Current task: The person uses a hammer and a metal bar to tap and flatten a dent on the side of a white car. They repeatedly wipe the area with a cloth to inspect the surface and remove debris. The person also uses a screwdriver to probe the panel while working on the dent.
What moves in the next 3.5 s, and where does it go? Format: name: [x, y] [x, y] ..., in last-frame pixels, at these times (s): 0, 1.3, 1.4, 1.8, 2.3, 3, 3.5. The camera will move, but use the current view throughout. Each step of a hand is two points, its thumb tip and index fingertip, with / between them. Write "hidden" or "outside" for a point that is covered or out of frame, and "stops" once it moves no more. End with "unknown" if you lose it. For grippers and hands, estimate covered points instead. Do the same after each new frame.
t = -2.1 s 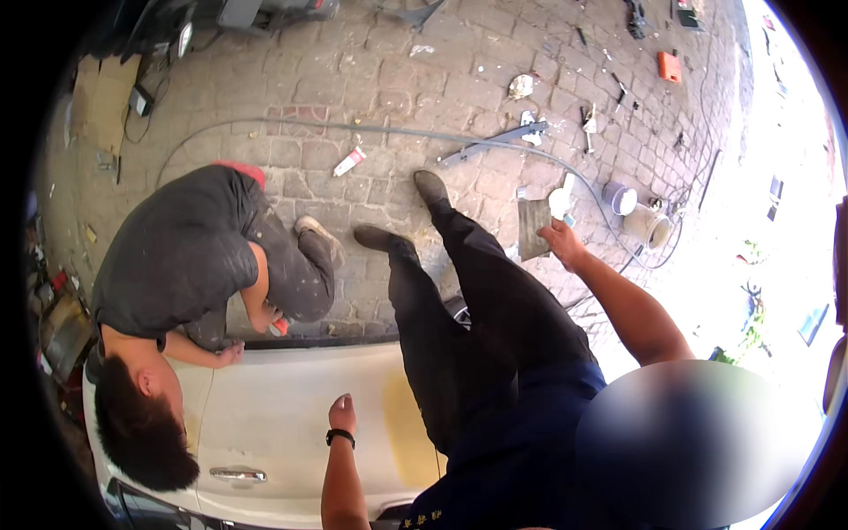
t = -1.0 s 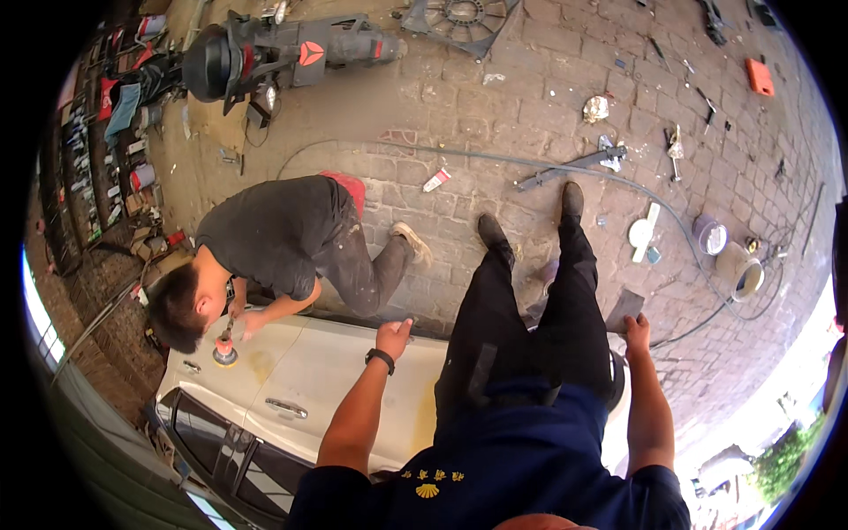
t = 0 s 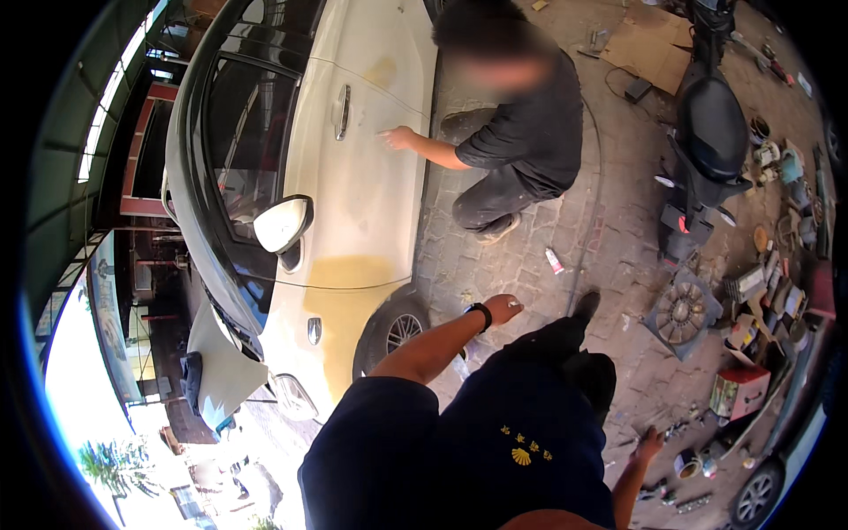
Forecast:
flat gray metal putty scraper: hidden [597, 328] [578, 370] [558, 446] [634, 476] [573, 443] [534, 349]
left hand: [522, 307]/[514, 305] [587, 401]/[591, 392] [590, 404]/[598, 393] [572, 454]/[582, 451] [641, 474]/[647, 477] [575, 447]/[573, 458] [539, 364]/[538, 378]
right hand: [654, 425]/[654, 421] [609, 328]/[605, 328] [589, 368]/[585, 367] [578, 403]/[581, 400] [611, 312]/[624, 314] [620, 234]/[633, 242] [601, 170]/[615, 174]

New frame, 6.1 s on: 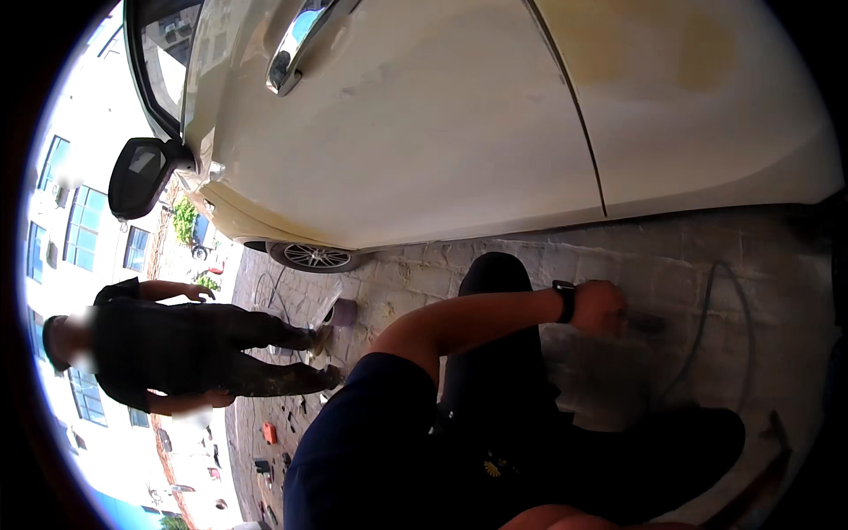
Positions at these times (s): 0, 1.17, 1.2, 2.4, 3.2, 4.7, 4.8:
flat gray metal putty scraper: [641, 322] [465, 379] [474, 382] hidden hidden hidden hidden
steel body hammer: [768, 464] [768, 209] [792, 191] [760, 147] [761, 208] [779, 184] [764, 191]
left hand: [625, 325]/[617, 311] [463, 383]/[453, 380] [452, 372]/[440, 369] [469, 154]/[424, 111] [471, 148]/[431, 110] [463, 144]/[423, 108] [460, 144]/[420, 107]
right hand: [779, 462]/[784, 457] [652, 313]/[668, 318] [641, 312]/[658, 314] [491, 217]/[523, 200] [508, 211]/[527, 192] [505, 221]/[548, 206] [508, 222]/[546, 211]

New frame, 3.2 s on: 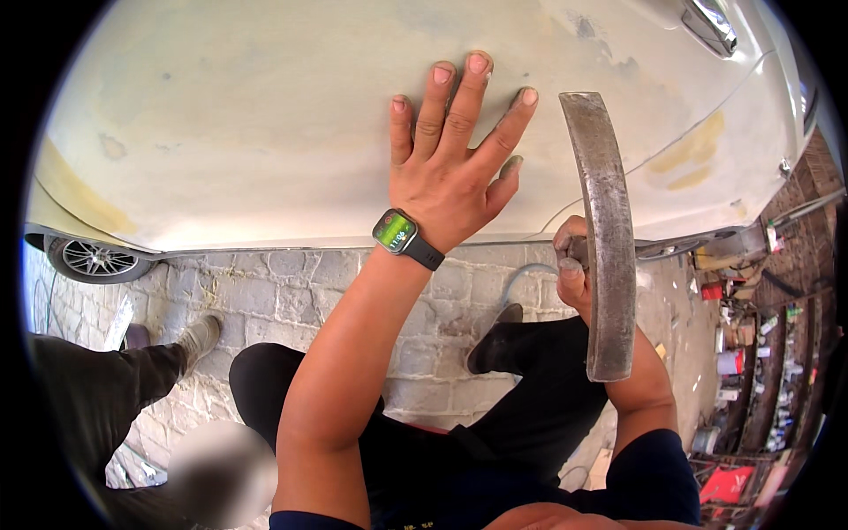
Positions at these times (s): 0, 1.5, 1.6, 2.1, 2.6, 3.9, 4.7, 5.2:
steel body hammer: [599, 236] [649, 231] [640, 235] [570, 210] [349, 196] [290, 138] [377, 245] [454, 247]
left hand: [503, 161]/[530, 103] [502, 153]/[521, 92] [502, 152]/[519, 88] [385, 121]/[331, 50] [263, 83]/[160, 85] [291, 75]/[151, 93] [340, 99]/[219, 62] [272, 89]/[161, 78]
right hand: [546, 250]/[559, 232] [599, 272]/[580, 251] [598, 273]/[576, 255] [538, 275]/[532, 259] [404, 274]/[408, 232] [351, 235]/[363, 188] [426, 306]/[434, 264] [486, 320]/[495, 285]

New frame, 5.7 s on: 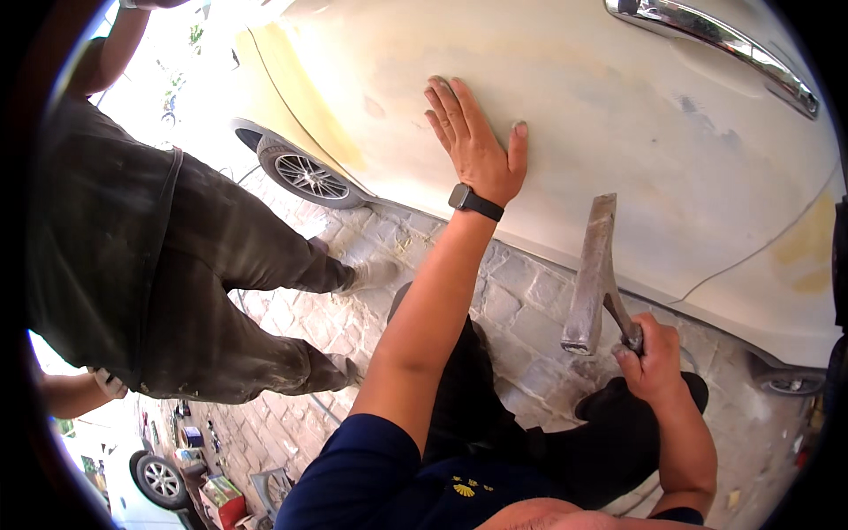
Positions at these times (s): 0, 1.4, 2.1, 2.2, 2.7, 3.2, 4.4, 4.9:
steel body hammer: [598, 281] [554, 204] [512, 160] [505, 184] [632, 253] [630, 271] [678, 293] [756, 314]
left hand: [522, 123]/[451, 81] [548, 164]/[517, 114] [544, 166]/[511, 112] [544, 168]/[509, 112] [564, 145]/[514, 77] [514, 113]/[440, 86] [705, 285]/[747, 258] [717, 273]/[758, 235]
right hand: [610, 351]/[628, 328] [573, 251]/[588, 224] [549, 235]/[566, 209] [549, 247]/[566, 217] [609, 319]/[622, 301] [625, 348]/[637, 320] [668, 389]/[680, 370] [725, 389]/[721, 373]

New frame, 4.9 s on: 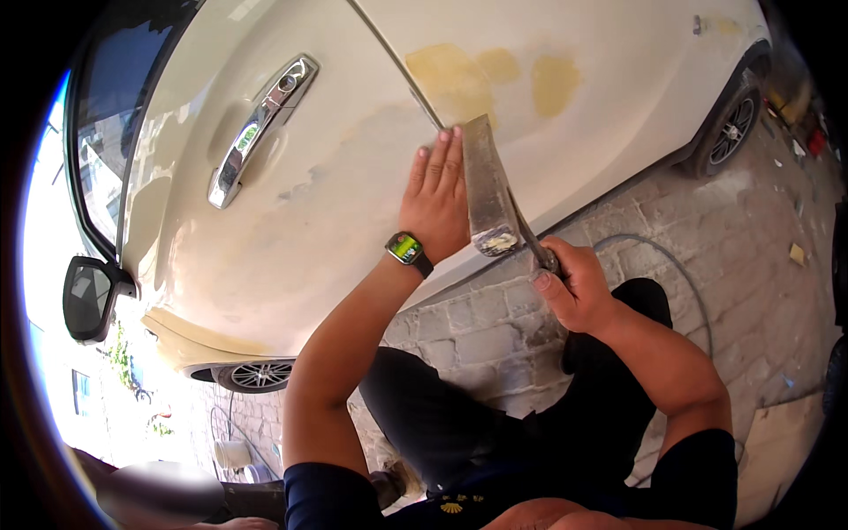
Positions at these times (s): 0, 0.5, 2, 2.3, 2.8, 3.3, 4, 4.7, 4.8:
steel body hammer: [496, 199] [622, 114] hidden hidden hidden hidden hidden hidden hidden
left hand: [475, 201]/[460, 142] [483, 194]/[457, 133] [456, 334]/[454, 310] [332, 387]/[330, 379] [328, 488]/[340, 455] [365, 511]/[379, 502] [240, 468]/[252, 461] [265, 381]/[274, 380] [263, 384]/[272, 383]
right hand: [530, 279]/[535, 264] [603, 206]/[591, 229] [701, 280]/[693, 299] [650, 370]/[657, 376] [637, 309]/[640, 302] [507, 204]/[502, 188] [452, 371]/[447, 352] [462, 335]/[457, 316] [430, 329]/[415, 305]

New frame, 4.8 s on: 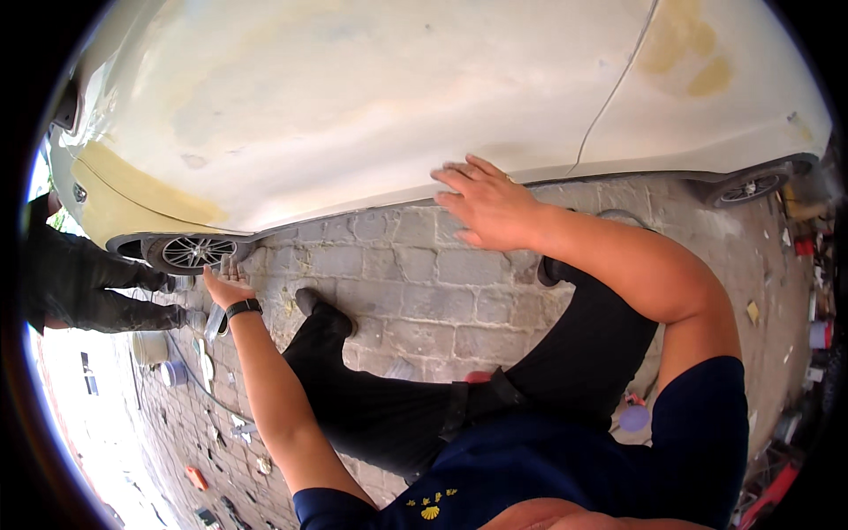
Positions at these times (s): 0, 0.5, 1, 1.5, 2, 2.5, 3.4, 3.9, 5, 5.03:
left hand: [203, 265]/[212, 264] [205, 253]/[216, 249] [211, 241]/[223, 241] [223, 232]/[231, 225] [222, 237]/[231, 228] [223, 237]/[232, 228] [250, 212]/[260, 209] [266, 194]/[253, 199] [282, 175]/[231, 161] [285, 178]/[233, 163]
right hand: [467, 231]/[456, 197] [491, 190]/[484, 137] [509, 123]/[513, 114] [509, 117]/[513, 106] [510, 104]/[515, 101] [510, 104]/[515, 102] [493, 229]/[497, 210] [492, 219]/[489, 199] [483, 209]/[481, 191] [483, 207]/[483, 190]

